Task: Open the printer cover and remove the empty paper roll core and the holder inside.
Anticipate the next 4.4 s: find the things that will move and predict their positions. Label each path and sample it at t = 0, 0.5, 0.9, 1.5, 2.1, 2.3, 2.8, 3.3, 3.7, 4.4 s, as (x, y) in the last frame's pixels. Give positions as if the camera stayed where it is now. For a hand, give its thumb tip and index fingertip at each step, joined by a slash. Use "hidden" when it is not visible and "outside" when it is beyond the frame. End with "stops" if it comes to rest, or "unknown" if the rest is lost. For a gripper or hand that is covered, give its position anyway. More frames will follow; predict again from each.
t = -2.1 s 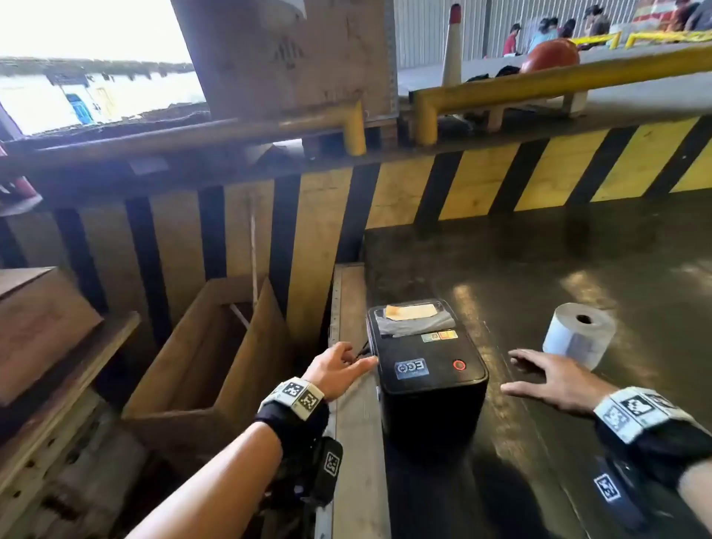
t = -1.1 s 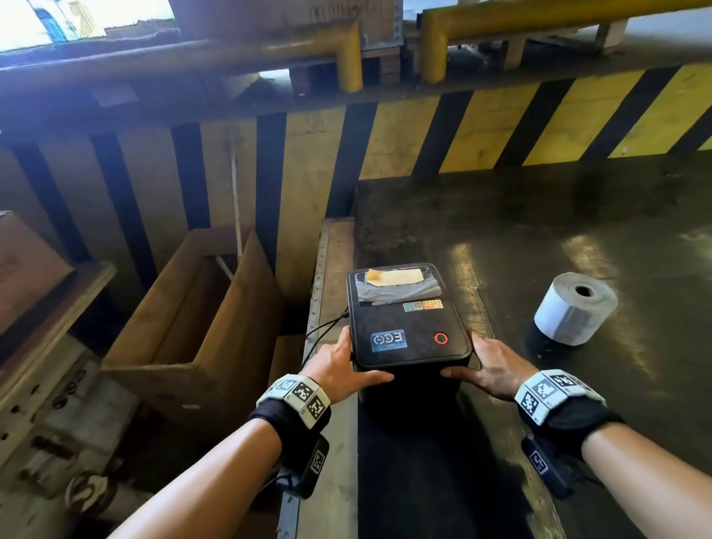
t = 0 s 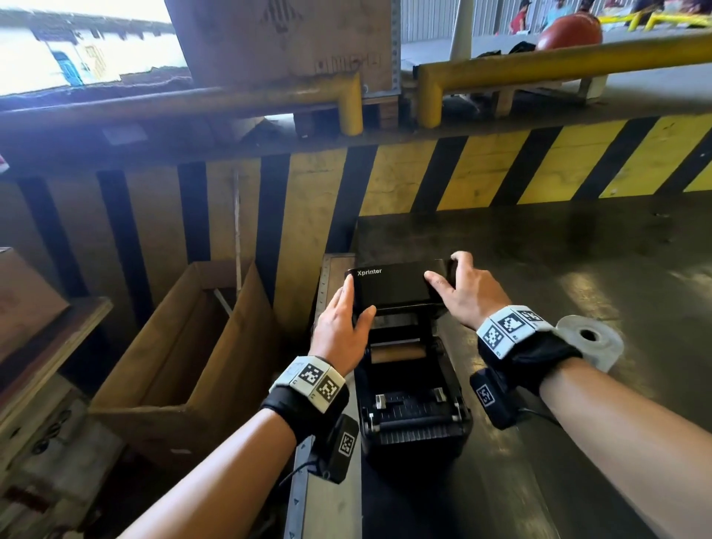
black label printer cover: (398, 289) (391, 273) stops
empty brown cardboard core: (397, 353) (397, 353) (397, 353) (397, 353) (399, 335) (413, 332) (531, 342) (630, 410) (644, 408) (596, 422)
black roll holder spindle: hidden hidden hidden (428, 348) (434, 331) (450, 331) (584, 347) (686, 417) (702, 412) (648, 418)
black holder end flange: hidden hidden hidden (369, 353) (365, 336) (374, 329) (475, 331) (577, 406) (560, 441) (534, 447)
left hand: (370, 307)/(350, 271) (368, 274)/(344, 242) (367, 274)/(340, 244) (376, 361)/(367, 343) (368, 340)/(364, 329) (379, 334)/(373, 315) (484, 349)/(480, 328) (585, 419)/(574, 402) (562, 423)/(561, 420) (560, 475)/(516, 419)
right hand: (429, 274)/(454, 260) (414, 264)/(427, 234) (412, 264)/(423, 230) (424, 367)/(429, 335) (438, 339)/(426, 319) (463, 333)/(455, 334) (588, 345)/(575, 338) (674, 411)/(671, 404) (682, 398)/(677, 398) (644, 417)/(625, 406)

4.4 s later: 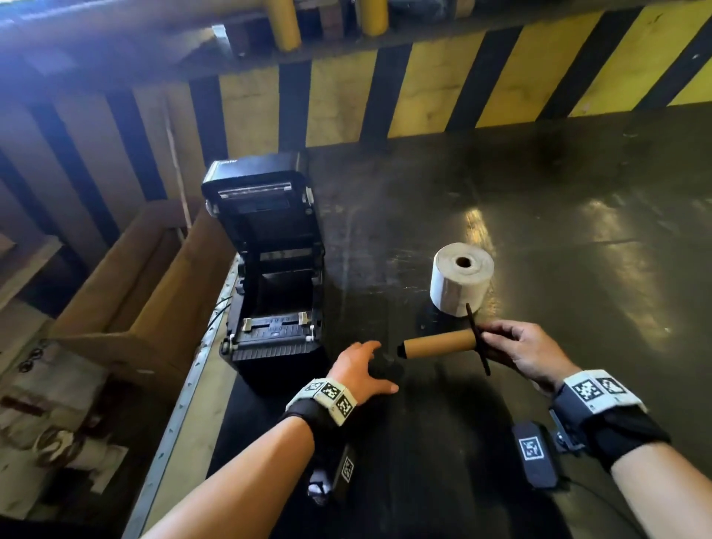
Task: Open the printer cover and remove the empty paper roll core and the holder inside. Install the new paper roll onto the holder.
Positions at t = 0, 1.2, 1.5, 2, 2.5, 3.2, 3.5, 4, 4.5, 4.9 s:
empty brown cardboard core: (439, 343) (415, 391) (413, 396) stops
black roll holder spindle: (477, 339) (481, 385) stops
white paper roll: (461, 279) (461, 279) (461, 279) (456, 277) (460, 286) (449, 213) (447, 185) (442, 203) (438, 215) (442, 226)
small white tape strip: hidden hidden hidden hidden hidden (458, 227) (466, 207) (462, 222) (457, 228) (463, 240)
left hand: (396, 387)/(378, 342) (409, 406)/(399, 393) (423, 372)/(411, 354) (431, 293)/(436, 263) (435, 287)/(435, 268) (428, 207)/(410, 168) (438, 174)/(411, 140) (431, 186)/(404, 152) (427, 199)/(402, 167) (435, 210)/(410, 178)
right hand: (485, 338)/(475, 329) (517, 371)/(515, 369) (515, 346)/(521, 348) (441, 278)/(468, 243) (459, 264)/(490, 256) (487, 179)/(462, 197) (466, 167)/(468, 130) (462, 197)/(465, 172) (465, 213)/(468, 198) (466, 219)/(470, 208)

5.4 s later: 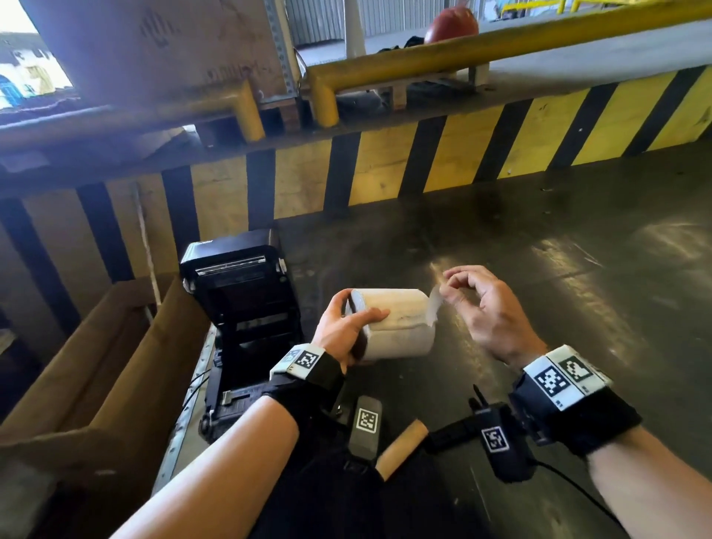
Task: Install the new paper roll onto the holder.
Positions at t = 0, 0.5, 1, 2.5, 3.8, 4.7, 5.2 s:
black roll holder spindle: (454, 435) (454, 435) (454, 435) (460, 290) (451, 341) (390, 361) (378, 365)
black holder end flange: hidden hidden hidden hidden hidden (365, 413) (364, 427)
white paper roll: (392, 323) (403, 362) (406, 363) (367, 295) (400, 335) (430, 357) (416, 362)
small white tape strip: (434, 304) (491, 366) (494, 370) stops
left hand: (390, 311)/(368, 292) (406, 347)/(383, 330) (406, 350)/(385, 328) (346, 292)/(345, 267) (380, 330)/(379, 300) (374, 425)/(360, 394) (366, 448)/(358, 423)
right hand: (441, 290)/(442, 294) (491, 357)/(495, 364) (498, 356)/(506, 357) (485, 284)/(488, 284) (443, 300)/(407, 311) (446, 341)/(437, 344) (432, 345)/(426, 347)

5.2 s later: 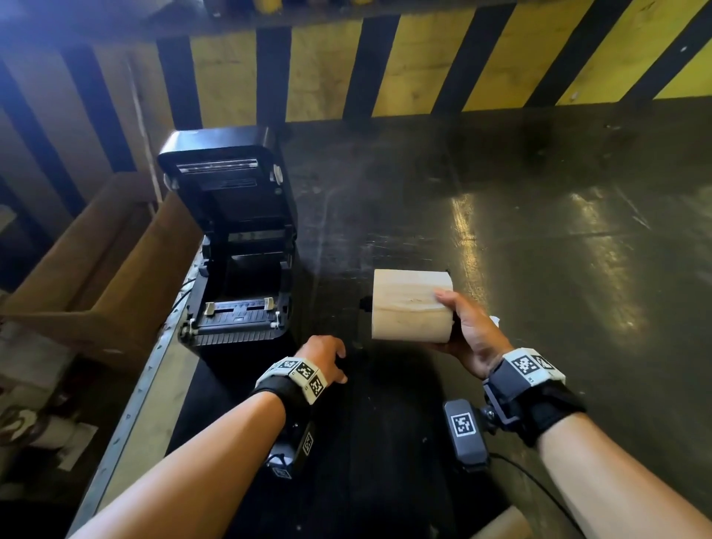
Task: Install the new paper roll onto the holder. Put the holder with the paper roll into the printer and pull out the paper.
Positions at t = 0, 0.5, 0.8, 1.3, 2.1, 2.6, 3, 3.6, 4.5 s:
black roll holder spindle: (367, 303) (369, 299) (359, 263) (355, 234) (416, 233) (282, 213) (255, 223) (271, 244) hidden
black holder end flange: (347, 358) (348, 310) (344, 264) (349, 235) (308, 232) (187, 225) (172, 237) hidden hidden
white paper roll: (412, 306) (415, 301) (413, 270) (409, 247) (362, 237) (238, 225) (217, 235) (235, 252) (237, 262)
left hand: (346, 377)/(342, 352) (348, 309)/(347, 297) (346, 254)/(353, 240) (340, 228)/(352, 209) (294, 220)/(320, 209) (210, 234)/(218, 205) (198, 251)/(197, 218) (218, 269)/(205, 227) (223, 277)/(206, 248)
right hand: (432, 291)/(425, 291) (438, 285)/(430, 286) (445, 258)/(429, 260) (439, 234)/(424, 229) (383, 222)/(385, 200) (279, 196)/(270, 190) (258, 220)/(257, 223) (271, 247)/(277, 244) (260, 250)/(281, 269)

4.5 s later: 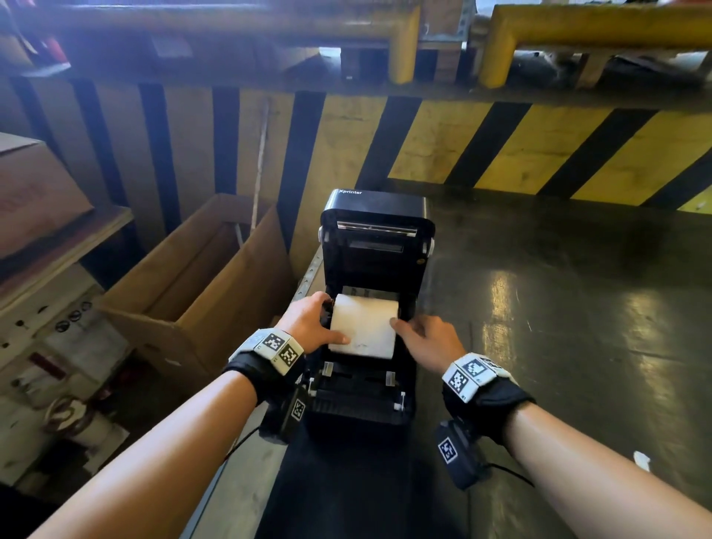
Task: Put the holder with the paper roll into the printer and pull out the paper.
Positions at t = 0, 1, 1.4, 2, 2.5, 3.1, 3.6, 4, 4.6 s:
left hand: (349, 339)/(330, 301) (336, 354)/(333, 355) (336, 358)/(331, 358) (340, 355)/(333, 354) (334, 361)/(329, 356) (357, 382)/(358, 373) (354, 378)/(358, 376) (353, 380)/(356, 379) (341, 387)/(341, 385)
right hand: (395, 320)/(408, 343) (386, 366)/(390, 367) (387, 362)/(391, 358) (388, 363)/(389, 362) (385, 366)/(389, 364) (386, 367)/(393, 364) (388, 368)/(403, 363) (373, 381)/(376, 386) (373, 395)/(378, 397)

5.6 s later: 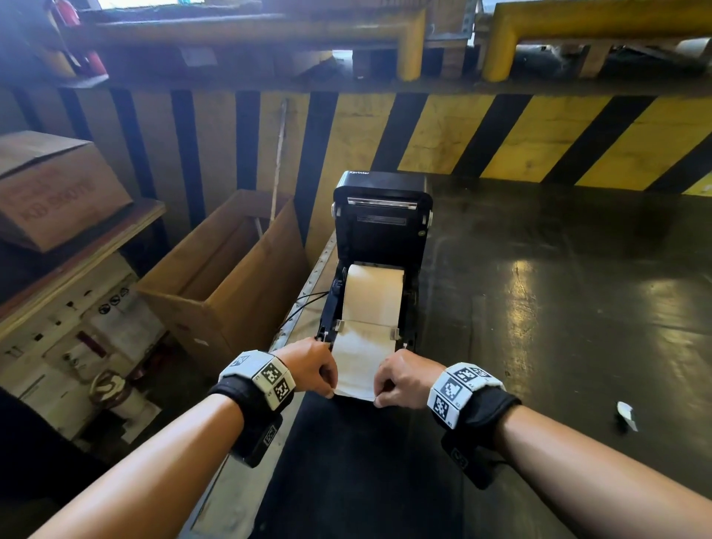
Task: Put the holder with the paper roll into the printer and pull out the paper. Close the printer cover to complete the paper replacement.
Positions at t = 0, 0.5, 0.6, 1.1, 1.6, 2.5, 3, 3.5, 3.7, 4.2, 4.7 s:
black label printer cover: (382, 217) (382, 217) (382, 217) (381, 209) (378, 219) (371, 294) stops
left hand: (334, 391)/(334, 386) (342, 389)/(337, 383) (349, 347)/(342, 344) (352, 179)/(336, 174) (348, 192)/(335, 215) (357, 318)/(330, 286) stops
right hand: (374, 400)/(380, 400) (368, 397)/(376, 394) (370, 353)/(379, 354) (419, 185)/(432, 177) (412, 224)/(433, 199) (384, 331)/(419, 289) (382, 335)/(420, 294) stops

